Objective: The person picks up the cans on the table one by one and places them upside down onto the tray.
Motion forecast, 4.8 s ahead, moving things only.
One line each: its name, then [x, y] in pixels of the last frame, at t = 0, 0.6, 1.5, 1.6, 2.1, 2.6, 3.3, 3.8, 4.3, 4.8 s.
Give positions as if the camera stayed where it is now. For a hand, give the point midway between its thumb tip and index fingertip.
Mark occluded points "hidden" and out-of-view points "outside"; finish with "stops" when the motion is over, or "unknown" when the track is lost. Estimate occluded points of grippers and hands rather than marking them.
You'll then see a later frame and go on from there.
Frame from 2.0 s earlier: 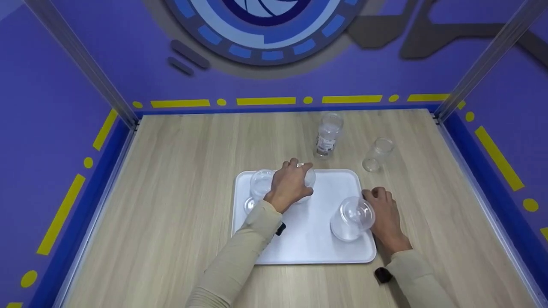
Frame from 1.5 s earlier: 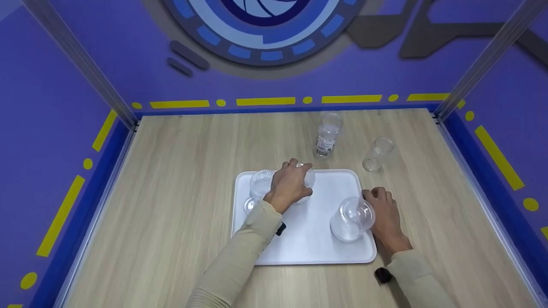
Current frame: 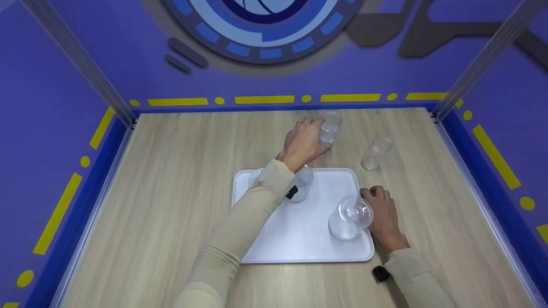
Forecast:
left hand: [329, 135] [337, 120] [342, 118] [342, 118] [344, 119] [343, 124] [339, 126] stops

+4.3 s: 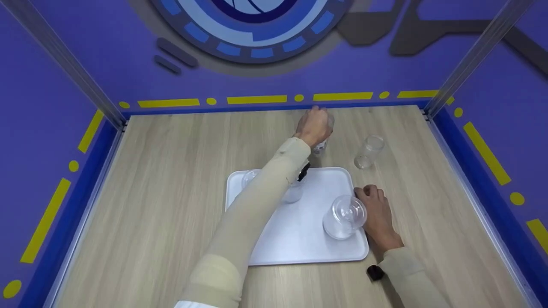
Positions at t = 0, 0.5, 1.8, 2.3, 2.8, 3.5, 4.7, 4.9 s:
tall clear plastic can with label: [322, 138] [321, 137] [325, 125] [329, 125] [332, 125] [324, 132] [307, 135] [304, 136]
left hand: [330, 125] [329, 125] [320, 108] [314, 110] [309, 112] [292, 124] [274, 137] [272, 139]

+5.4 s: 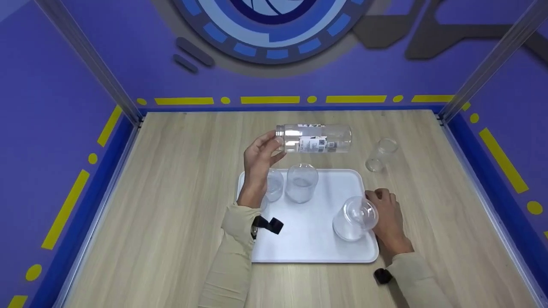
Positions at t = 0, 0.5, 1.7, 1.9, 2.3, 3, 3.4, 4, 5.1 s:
tall clear plastic can with label: [314, 139] [313, 139] [312, 139] [310, 140] [308, 141] [307, 143] [307, 143] [310, 147] [317, 152]
left hand: [282, 140] [281, 139] [279, 140] [278, 141] [276, 143] [276, 145] [276, 145] [277, 148] [266, 148]
right hand: [367, 201] [367, 201] [367, 201] [367, 201] [372, 193] [378, 162] [369, 149] [351, 141] [353, 145]

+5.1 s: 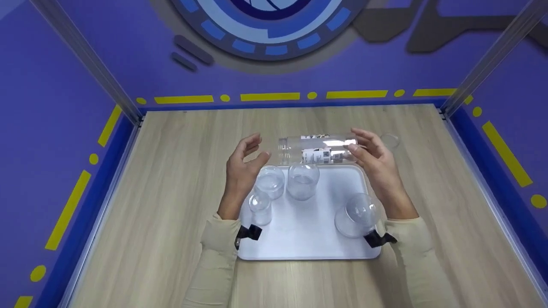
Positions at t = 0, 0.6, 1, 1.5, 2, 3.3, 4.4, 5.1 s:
tall clear plastic can with label: [319, 150] [333, 148] [343, 148] [356, 149] [356, 161] [350, 171] stops
left hand: [267, 147] [244, 158] [242, 167] [239, 177] [241, 182] stops
right hand: [355, 142] [368, 140] [371, 140] [370, 141] [360, 150] [351, 158] [363, 139] [386, 133]

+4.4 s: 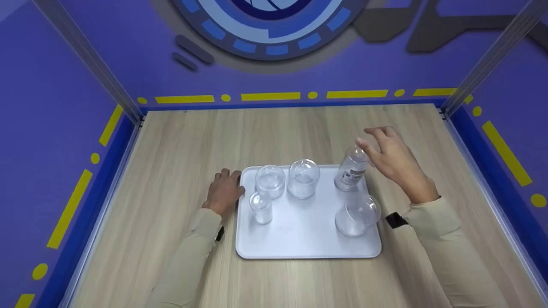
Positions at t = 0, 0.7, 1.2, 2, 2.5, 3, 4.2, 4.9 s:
slim clear plastic can without label: [384, 150] [384, 150] [384, 150] [384, 150] [389, 140] [394, 129] [363, 150] [337, 172]
right hand: [364, 139] [386, 133] [386, 137] [388, 141] [398, 132] [409, 128] [388, 151] [364, 168]

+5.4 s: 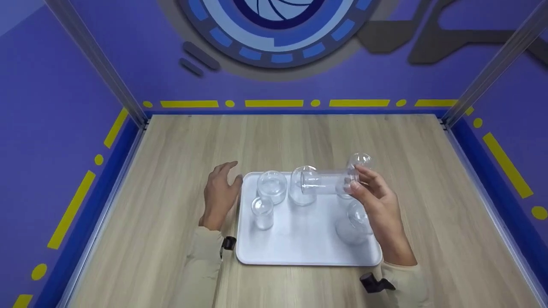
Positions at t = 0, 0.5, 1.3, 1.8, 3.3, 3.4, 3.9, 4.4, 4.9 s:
slim clear plastic can without label: [330, 182] [322, 184] [315, 185] [315, 184] [293, 179] [293, 180] [295, 189] [299, 197] [301, 204]
left hand: [243, 172] [272, 173] [296, 180] [296, 180] [290, 176] [291, 177] [297, 184] [303, 190] [308, 199]
right hand: [357, 179] [347, 181] [342, 182] [340, 181] [388, 172] [390, 172] [385, 182] [378, 190] [373, 201]

